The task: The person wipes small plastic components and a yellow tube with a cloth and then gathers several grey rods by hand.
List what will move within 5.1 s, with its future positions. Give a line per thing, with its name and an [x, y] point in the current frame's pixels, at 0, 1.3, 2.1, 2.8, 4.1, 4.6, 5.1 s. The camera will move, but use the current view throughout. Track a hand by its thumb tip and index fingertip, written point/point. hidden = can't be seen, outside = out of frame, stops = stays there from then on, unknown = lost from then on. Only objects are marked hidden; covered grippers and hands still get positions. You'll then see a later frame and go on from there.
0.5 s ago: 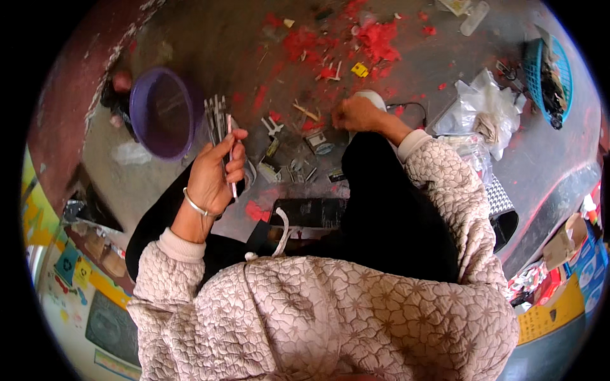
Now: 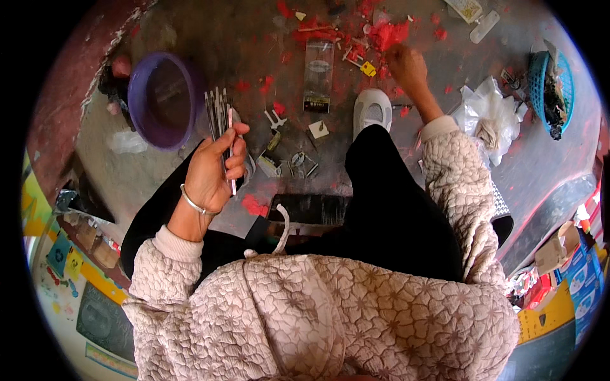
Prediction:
bundle of grey rods: [222, 136] [214, 136] [158, 140] [136, 176] [177, 147] [199, 143] [204, 136]
clump of red paper scraps: [387, 34] [387, 34] [387, 34] [387, 34] [387, 34] [387, 38] outside
left hand: [231, 129]/[243, 129] [217, 122]/[228, 123] [152, 125]/[176, 113] [131, 158]/[143, 151] [179, 130]/[190, 133] [202, 129]/[215, 130] [208, 124]/[221, 125]
right hand: [388, 52]/[389, 52] [271, 107]/[265, 105] [224, 34]/[236, 19] [294, 94]/[298, 94] [402, 31]/[404, 30] [416, 34]/[419, 35] [430, 63]/[432, 60]

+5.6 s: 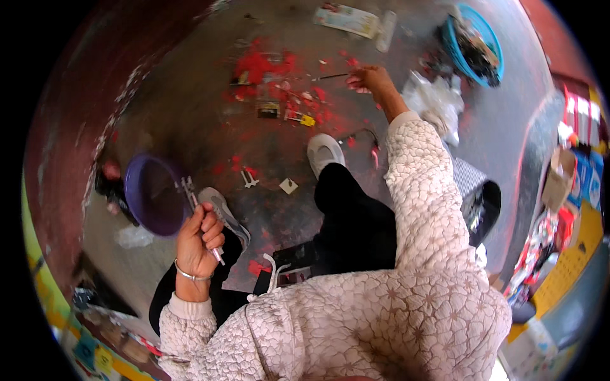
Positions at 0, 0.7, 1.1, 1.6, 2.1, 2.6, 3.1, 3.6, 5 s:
bundle of grey rods: [200, 217] [190, 273] [230, 275] [319, 156] [231, 191] [235, 196] [193, 203] [206, 186] [238, 151]
single grey rod: [335, 75] [395, 185] [390, 196] [396, 174] hidden hidden hidden hidden hidden
black wire with red ends: [366, 131] [366, 131] [366, 131] [366, 131] [366, 131] [366, 131] [331, 112] [299, 113] [299, 113]
beige cloth: [435, 124] [435, 124] [435, 124] [435, 124] [435, 124] [435, 124] [435, 124] [435, 124] [419, 121]
left hand: [197, 206]/[209, 206] [183, 254]/[197, 255] [229, 248]/[253, 245] [340, 143]/[346, 148] [236, 178]/[253, 173] [238, 185]/[253, 183] [186, 186]/[200, 181] [201, 162]/[216, 157] [242, 146]/[255, 136]
right hand: [359, 70]/[353, 68] [405, 191]/[403, 187] [397, 201]/[396, 197] [409, 174]/[401, 172] [374, 154]/[378, 155] [304, 108]/[306, 109] [333, 121]/[338, 118] [422, 168]/[443, 159] [416, 120]/[417, 116]

